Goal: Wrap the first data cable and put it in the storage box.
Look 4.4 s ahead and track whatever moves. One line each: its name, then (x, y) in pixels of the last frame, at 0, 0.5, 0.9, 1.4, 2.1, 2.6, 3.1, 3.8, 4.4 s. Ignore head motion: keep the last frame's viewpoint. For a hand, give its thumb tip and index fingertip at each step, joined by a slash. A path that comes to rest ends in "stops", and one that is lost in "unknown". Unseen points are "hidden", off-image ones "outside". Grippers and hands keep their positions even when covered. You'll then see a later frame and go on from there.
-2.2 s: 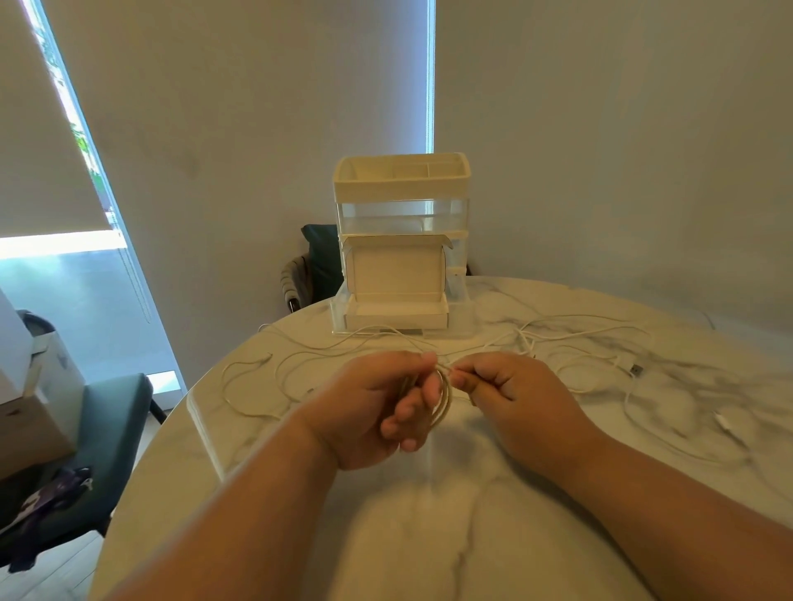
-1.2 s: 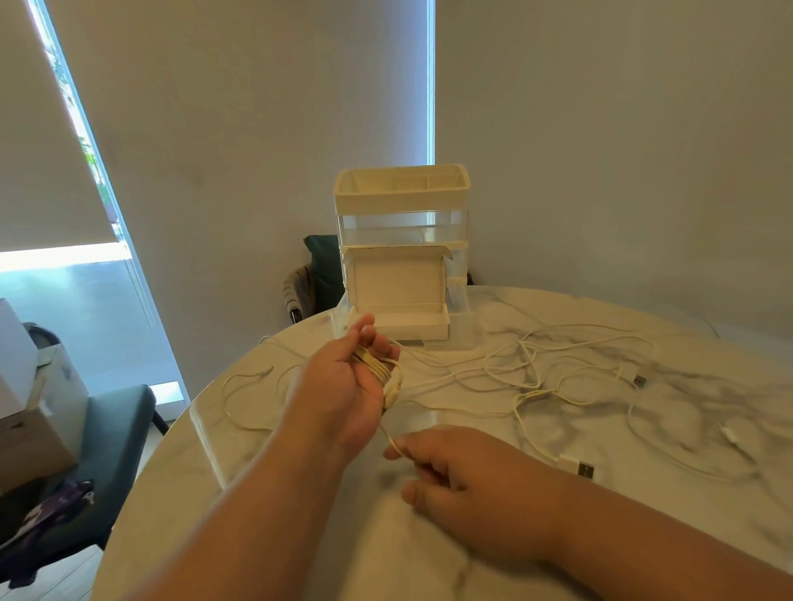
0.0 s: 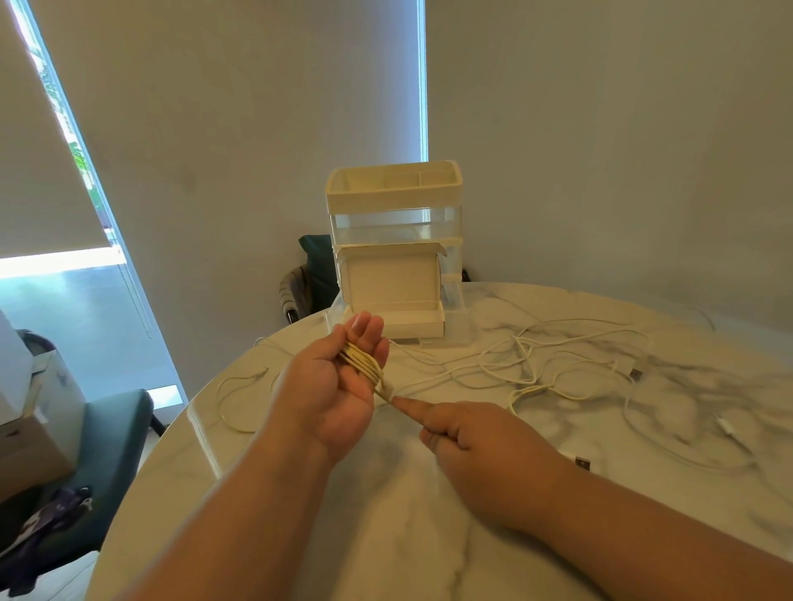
first white data cable: (364, 364) (375, 367) (419, 371) (421, 391) (437, 396) (433, 401) (409, 421) (414, 418) (415, 415)
left hand: (345, 325)/(368, 316) (361, 325)/(376, 315) (436, 373)/(456, 390) (447, 404)/(440, 418) (438, 368)/(457, 383) (438, 373)/(456, 389) (431, 400)/(442, 415) (423, 415)/(412, 417) (428, 414)/(417, 408)
right hand: (425, 425)/(395, 408) (406, 433)/(409, 436) (431, 395)/(426, 401) (438, 401)/(436, 403) (448, 373)/(404, 383) (430, 376)/(411, 396) (426, 411)/(417, 415) (434, 411)/(427, 417) (434, 413)/(430, 417)

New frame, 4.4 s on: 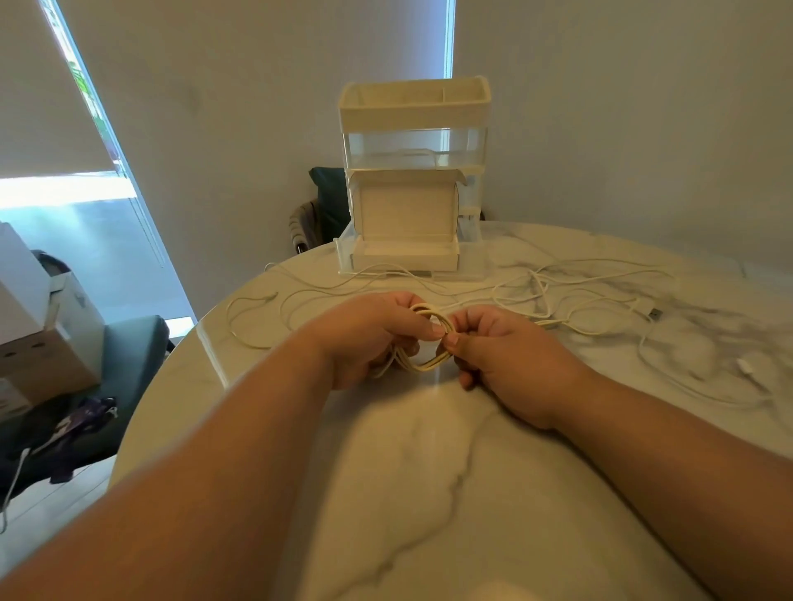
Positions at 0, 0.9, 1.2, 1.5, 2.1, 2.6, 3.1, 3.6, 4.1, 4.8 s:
first white data cable: (425, 337) (434, 327) (444, 321) (441, 328) (463, 322) (468, 320) (462, 319) (463, 321) (461, 321) (454, 313)
left hand: (438, 336)/(428, 328) (419, 306)/(434, 290) (430, 296)/(442, 276) (440, 311)/(434, 286) (469, 357)/(441, 325) (432, 318)/(439, 310) (458, 312)/(462, 313) (478, 338)/(465, 339) (438, 340)/(431, 337) (428, 310)/(424, 304)
right hand: (444, 337)/(440, 341) (450, 329)/(451, 338) (454, 330)/(453, 336) (442, 322)/(451, 297) (482, 300)/(467, 285) (488, 302)/(475, 292) (481, 305)/(470, 291) (478, 308)/(467, 296) (483, 300)/(472, 296) (472, 308)/(470, 290)

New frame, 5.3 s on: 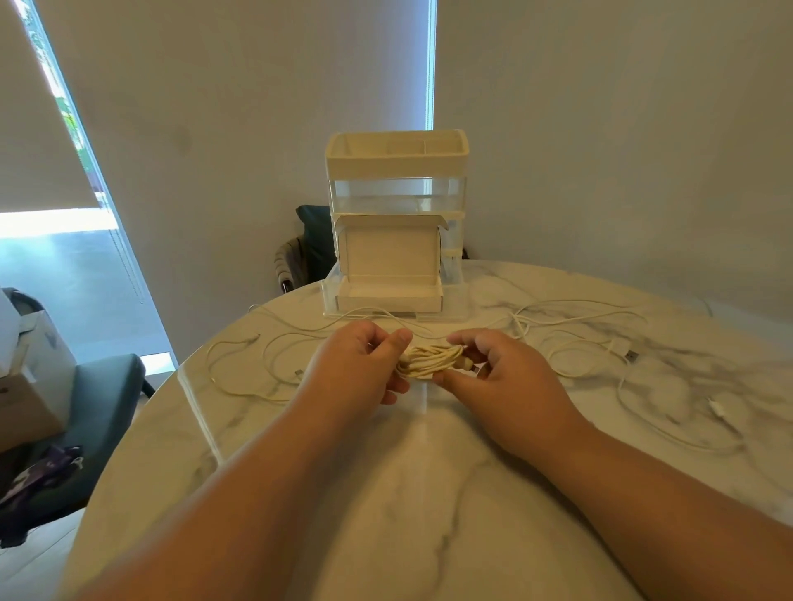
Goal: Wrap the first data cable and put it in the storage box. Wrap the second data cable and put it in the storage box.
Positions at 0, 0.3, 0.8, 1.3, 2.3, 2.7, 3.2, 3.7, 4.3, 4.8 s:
first white data cable: (431, 359) (417, 362) (409, 280) (408, 279) (408, 283) (414, 290) stops
second white data cable: (515, 368) (515, 368) (515, 368) (515, 368) (515, 368) (515, 368) (515, 368) (516, 366) (507, 386) (558, 343)
left hand: (409, 327)/(399, 351) (405, 319)/(395, 348) (356, 287)/(360, 292) (368, 304)/(368, 287) (365, 309)/(364, 299) (374, 335)/(371, 336) (396, 372)/(405, 354) (427, 382)/(428, 393) (434, 388)/(428, 394) (389, 369)/(375, 381)
right hand: (433, 371)/(445, 329) (433, 372)/(433, 361) (417, 288)/(419, 283) (416, 278)/(416, 279) (425, 282)/(422, 283) (423, 272)/(421, 275) (445, 458)/(445, 420) (446, 448)/(455, 373) (510, 383)/(506, 392) (566, 346)/(562, 361)

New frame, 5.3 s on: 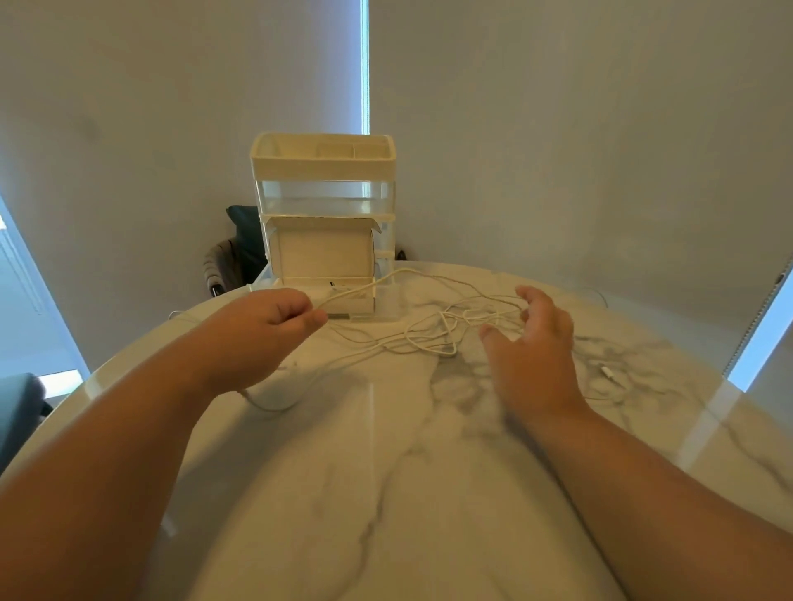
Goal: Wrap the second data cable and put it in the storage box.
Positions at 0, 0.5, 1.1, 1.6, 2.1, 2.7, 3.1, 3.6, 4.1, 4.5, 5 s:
second white data cable: (465, 284) (456, 326) (453, 323) (421, 417) (528, 473) (539, 526) (511, 498) (544, 457) (437, 349) (489, 315) (475, 297)
left hand: (326, 310)/(309, 339) (356, 332)/(358, 340) (333, 337)/(332, 356) (352, 411)/(332, 417) (403, 441)/(374, 450) (332, 452)/(308, 452) (365, 353)/(345, 367) (379, 341)/(364, 354) (388, 321)/(370, 353) (395, 373)/(415, 396) (416, 362)/(435, 372)
right hand: (486, 326)/(513, 292) (462, 313)/(491, 350) (476, 301)/(473, 289) (426, 408)/(422, 417) (502, 371)/(488, 354) (545, 311)/(548, 323) (560, 295)/(553, 310) (543, 265)/(541, 242) (438, 364)/(445, 370) (484, 313)/(470, 289) (431, 340)/(415, 349)

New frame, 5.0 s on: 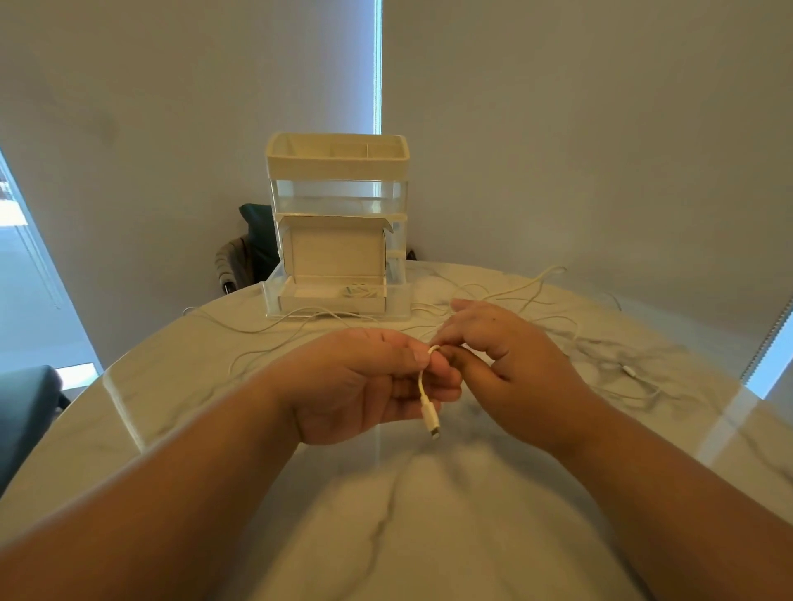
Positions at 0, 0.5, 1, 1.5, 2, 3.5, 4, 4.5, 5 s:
second white data cable: (489, 299) (460, 405) (532, 491) (444, 523) (436, 435) (474, 403) (495, 426) (448, 381) (468, 331)
left hand: (429, 363)/(449, 374) (358, 346)/(364, 348) (404, 416)/(410, 388) (385, 291)/(403, 276) (408, 331)/(407, 317) (389, 354)/(376, 339) (401, 317)/(394, 348) (406, 312)/(402, 288) (395, 288)/(403, 326)
right hand: (445, 341)/(427, 350) (458, 422)/(462, 432) (486, 359)/(487, 315) (462, 328)/(488, 358) (418, 325)/(407, 341) (478, 332)/(470, 329) (454, 376)/(438, 352) (449, 354)/(432, 354) (490, 423)/(482, 426)

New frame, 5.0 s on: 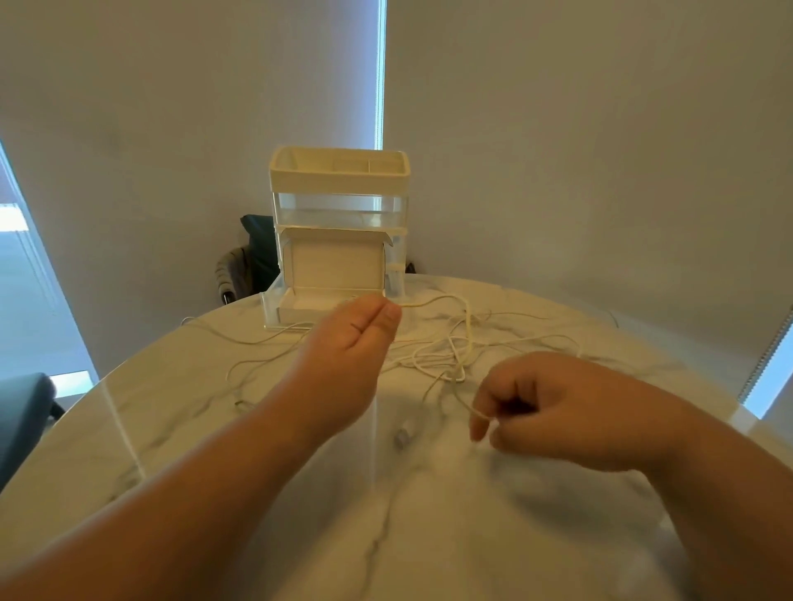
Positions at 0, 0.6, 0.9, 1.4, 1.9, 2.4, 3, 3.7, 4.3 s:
second white data cable: (466, 347) (454, 355) (469, 340) (450, 364) (451, 356) (457, 359) (459, 353) (402, 346) (376, 377)
left hand: (394, 303)/(401, 341) (470, 372)/(471, 395) (449, 383)/(472, 396) (447, 370)/(465, 386) (441, 369)/(472, 392) (465, 360)/(485, 368) (455, 375)/(482, 395) (370, 294)/(360, 315) (314, 298)/(299, 311)
right hand: (487, 440)/(480, 444) (478, 320)/(445, 334) (488, 320)/(454, 340) (446, 359)/(434, 374) (471, 336)/(465, 344) (453, 350)/(448, 369) (473, 334)/(467, 342) (412, 380)/(391, 393) (390, 408)/(361, 401)

